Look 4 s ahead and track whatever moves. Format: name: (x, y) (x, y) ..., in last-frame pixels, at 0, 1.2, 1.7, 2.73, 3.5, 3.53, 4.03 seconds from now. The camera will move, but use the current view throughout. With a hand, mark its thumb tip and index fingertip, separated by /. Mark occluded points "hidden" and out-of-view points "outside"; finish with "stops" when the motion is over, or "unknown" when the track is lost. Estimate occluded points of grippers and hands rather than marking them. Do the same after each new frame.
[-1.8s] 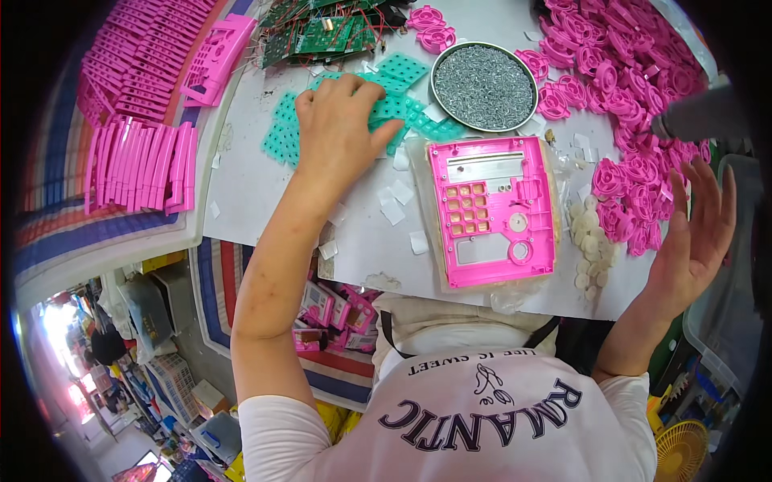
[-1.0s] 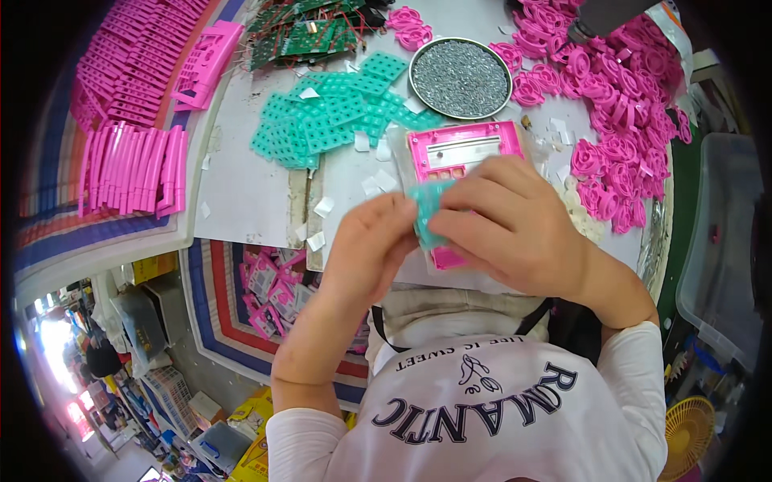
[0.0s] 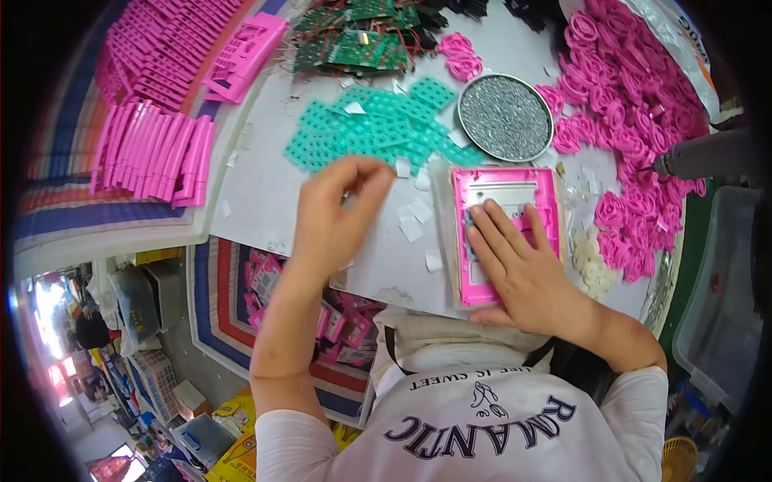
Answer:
teal rubber keypad: (478, 229) (511, 258) stops
brown circuit board with wires: hidden outside (442, 196) (399, 243) (381, 258) (378, 255) (367, 236)
left hand: (378, 173)/(383, 171) (200, 3)/(207, 5) (430, 257)/(440, 258) (388, 256)/(402, 224) (380, 283)/(391, 246) (376, 280)/(388, 239) (354, 258)/(378, 233)
right hand: (475, 313)/(476, 229) (471, 309)/(469, 235) (486, 238)/(493, 214) (535, 216)/(531, 199) (460, 202)/(451, 202) (460, 206)/(452, 205) (499, 260)/(498, 258)

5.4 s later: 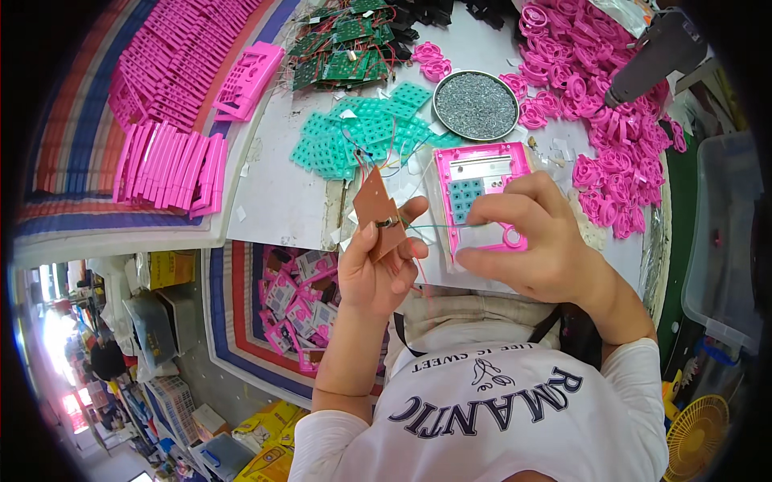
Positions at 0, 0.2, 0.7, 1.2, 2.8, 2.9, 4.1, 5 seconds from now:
brown circuit board with wires: (379, 214) (382, 220) (450, 275) (474, 267) (463, 191) stops
grey electric screwdriver: (655, 58) (655, 58) (655, 58) (655, 58) (655, 58) (655, 58) (655, 58) (532, 146)
left hand: (353, 224)/(385, 186) (356, 229)/(394, 201) (449, 290)/(469, 270) (460, 289)/(468, 273) (475, 276)/(467, 224) (474, 275)/(466, 224) (462, 87)/(454, 83) (468, 225)/(469, 219)
right hand: (486, 259)/(476, 250) (474, 242)/(461, 224) (505, 296)/(490, 249) (518, 278)/(513, 303) (482, 259)/(476, 208) (481, 261)/(478, 208) (475, 259)/(474, 207) (505, 190)/(500, 133)

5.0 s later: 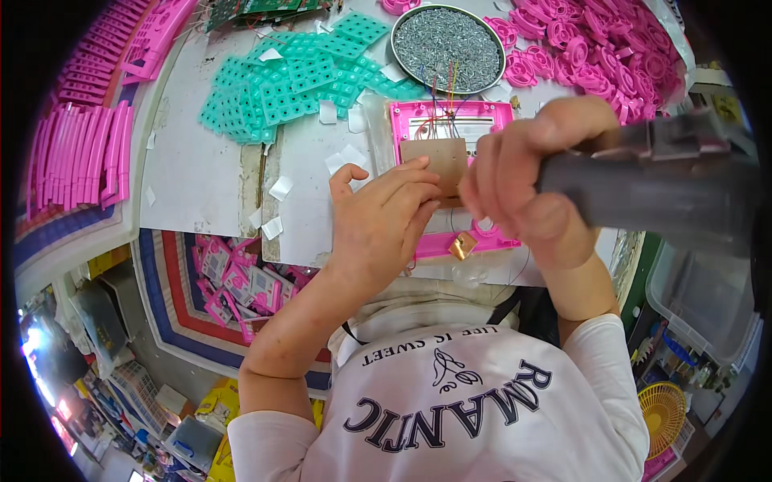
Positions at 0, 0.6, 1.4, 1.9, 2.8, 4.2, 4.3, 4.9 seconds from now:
grey electric screwdriver: (639, 187) (642, 169) (697, 154) (693, 169) (673, 264) (614, 221) (613, 232) (636, 235)
left hand: (428, 202)/(430, 196) (437, 223)/(441, 192) (462, 48)/(458, 42) (452, 20)/(440, 14) (449, 234)/(442, 226) (415, 224)/(403, 221) (414, 225)/(404, 220) (431, 217)/(428, 212)
right hand: (525, 207)/(521, 102) (526, 165)/(530, 106) (670, 164)/(641, 69) (642, 176)/(622, 92) (616, 343)/(621, 233) (470, 229)/(496, 178) (459, 239)/(488, 188) (547, 309)/(527, 193)

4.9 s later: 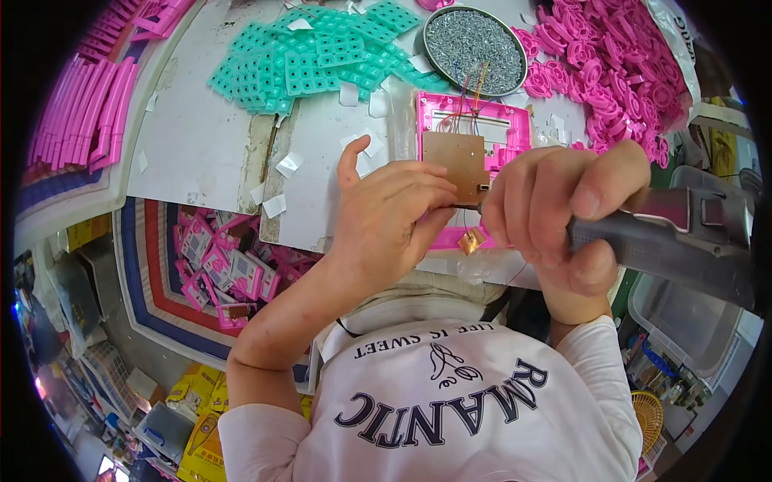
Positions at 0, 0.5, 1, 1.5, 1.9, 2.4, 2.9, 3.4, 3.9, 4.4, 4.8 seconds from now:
grey electric screwdriver: (651, 241) (618, 131) (653, 127) (662, 81) stops
left hand: (444, 210)/(445, 204) (443, 235)/(434, 211) (458, 270)/(458, 238) (438, 232)/(454, 223) (441, 215)/(443, 218) (451, 230)/(438, 242) (440, 227)/(442, 214) (437, 228)/(434, 224) (439, 229)/(437, 221) (437, 229)/(436, 222) (443, 223)/(447, 219)
right hand: (599, 293)/(584, 192) (475, 125)/(494, 100) (572, 144)/(543, 37) (476, 221)/(458, 196) (465, 218)/(455, 194) (472, 229)/(449, 192) (470, 230)/(450, 183) (471, 226)/(450, 186) (471, 228)/(453, 185) (469, 230)/(451, 186) (471, 230)/(473, 207)

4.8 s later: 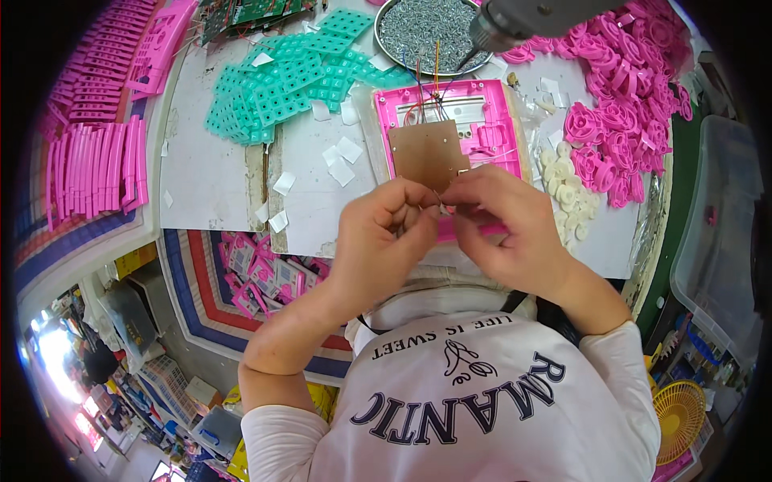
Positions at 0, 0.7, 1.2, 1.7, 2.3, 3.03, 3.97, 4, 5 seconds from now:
small white backing paper: (442, 208) (429, 200) hidden hidden (318, 131) stops
left hand: (428, 216)/(432, 212) (426, 201)/(428, 197) (416, 210)/(421, 202) (385, 190)/(377, 173) (370, 208)/(363, 225) (401, 199)/(411, 196) (409, 252)/(419, 216) (405, 251)/(419, 215) (402, 245)/(411, 217)
right hand: (457, 219)/(449, 196) (442, 227)/(439, 212) (450, 226)/(442, 210) (463, 236)/(439, 213) (451, 232)/(436, 204) (455, 248)/(432, 207) (503, 230)/(500, 217) (504, 232)/(502, 220) (493, 242)/(492, 231)

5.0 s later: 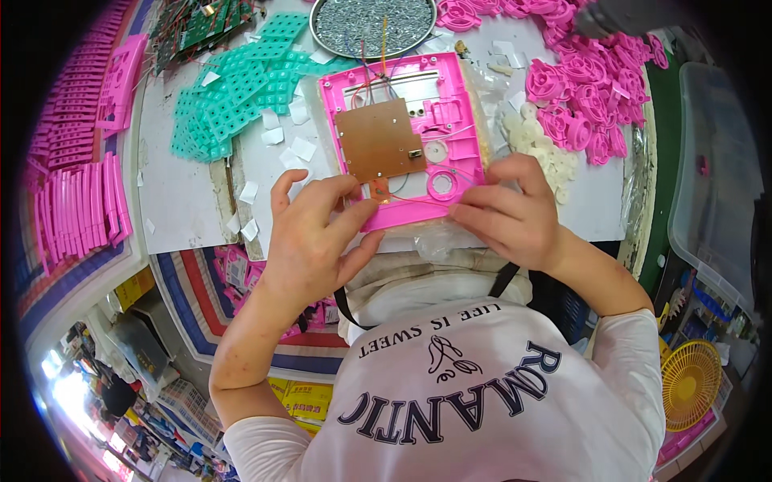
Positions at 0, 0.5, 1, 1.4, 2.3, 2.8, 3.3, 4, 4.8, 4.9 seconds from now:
left hand: (370, 236)/(373, 205) (393, 236)/(408, 206) (451, 255)/(468, 208) (452, 253)/(465, 207) (340, 80)/(337, 69) (380, 75)/(380, 66) (380, 76)/(379, 66) (370, 78)/(366, 69) (402, 99)/(407, 90) (407, 106)/(411, 99)
right hand: (465, 219)/(459, 207) (468, 218)/(462, 204) (490, 215)/(482, 198) (500, 223)/(484, 203) (397, 84)/(415, 84) (411, 85)/(417, 79) (426, 51)/(426, 39) (388, 82)/(391, 55) (412, 181)/(397, 152) (439, 136)/(432, 100)

